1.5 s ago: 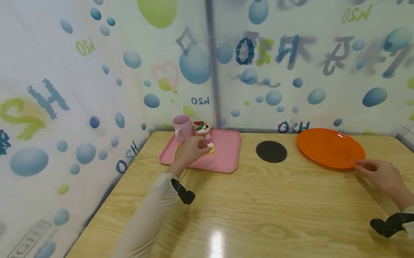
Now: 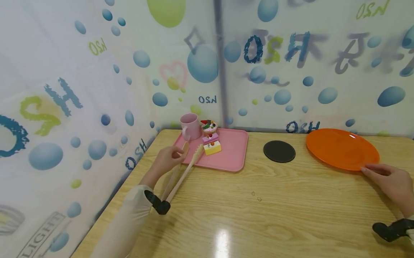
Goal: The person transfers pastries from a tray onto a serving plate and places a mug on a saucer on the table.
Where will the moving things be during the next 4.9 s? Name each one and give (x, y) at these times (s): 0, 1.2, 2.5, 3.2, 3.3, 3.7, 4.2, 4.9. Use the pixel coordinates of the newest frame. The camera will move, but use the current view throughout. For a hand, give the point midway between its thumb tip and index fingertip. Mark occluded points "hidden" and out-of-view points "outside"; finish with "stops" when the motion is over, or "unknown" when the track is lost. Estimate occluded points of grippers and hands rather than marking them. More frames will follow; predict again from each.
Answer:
left hand: (181, 156) (174, 167) (178, 171) (178, 171) (177, 171) (176, 170) (174, 169) (173, 168)

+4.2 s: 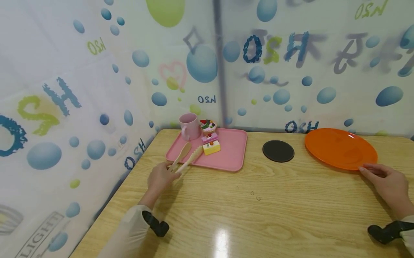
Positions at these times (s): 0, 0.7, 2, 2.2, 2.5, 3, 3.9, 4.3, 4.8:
cream serving tongs: (171, 173) (170, 172) (170, 172) (169, 172) (169, 171) (171, 168) (179, 164) (182, 164) (184, 162)
left hand: (173, 168) (172, 168) (172, 167) (172, 168) (172, 168) (175, 166) (184, 161) (186, 160) (188, 160)

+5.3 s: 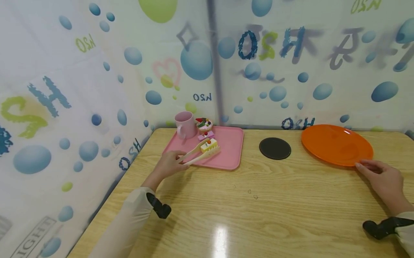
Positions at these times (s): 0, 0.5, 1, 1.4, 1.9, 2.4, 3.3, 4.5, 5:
cream serving tongs: (180, 162) (181, 162) (181, 162) (182, 162) (182, 162) (183, 162) (185, 161) (190, 160) (193, 157)
yellow cake slice: (210, 147) (209, 147) (209, 147) (210, 147) (211, 147) (211, 146) (214, 145) (221, 144) (224, 142)
left hand: (185, 161) (185, 162) (185, 162) (185, 162) (185, 162) (185, 162) (188, 161) (195, 159) (197, 157)

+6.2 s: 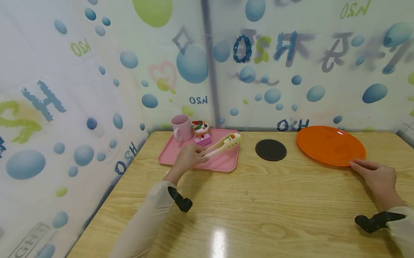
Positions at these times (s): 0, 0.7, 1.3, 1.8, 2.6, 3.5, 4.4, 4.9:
cream serving tongs: (201, 155) (211, 154) (219, 154) (225, 156) (237, 159) (247, 158) (260, 157) (266, 154)
yellow cake slice: (232, 140) (243, 140) (251, 141) (258, 144) (272, 147) (283, 147) (295, 146) (302, 144)
left hand: (205, 155) (215, 154) (223, 156) (228, 157) (241, 158) (251, 158) (263, 156) (269, 154)

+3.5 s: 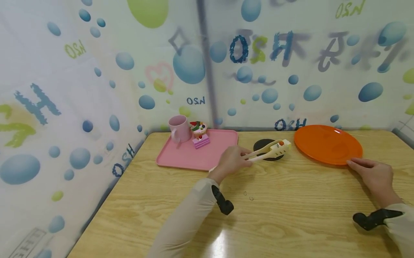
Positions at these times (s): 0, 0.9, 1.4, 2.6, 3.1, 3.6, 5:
cream serving tongs: (245, 158) (258, 157) (264, 154) (272, 147) (275, 146) (277, 145) (280, 144)
yellow cake slice: (281, 147) (293, 146) (300, 144) (306, 136) (306, 135) stops
left hand: (249, 158) (261, 156) (267, 154) (275, 147) (276, 146) (278, 145) (282, 144)

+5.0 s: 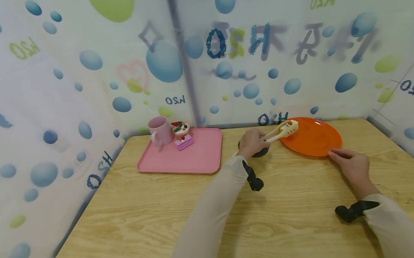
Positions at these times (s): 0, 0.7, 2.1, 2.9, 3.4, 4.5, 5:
cream serving tongs: (264, 140) (268, 139) (271, 141) (272, 142) (269, 141) (259, 138) (251, 136)
left hand: (266, 140) (269, 139) (272, 141) (272, 142) (270, 140) (259, 137) (252, 135)

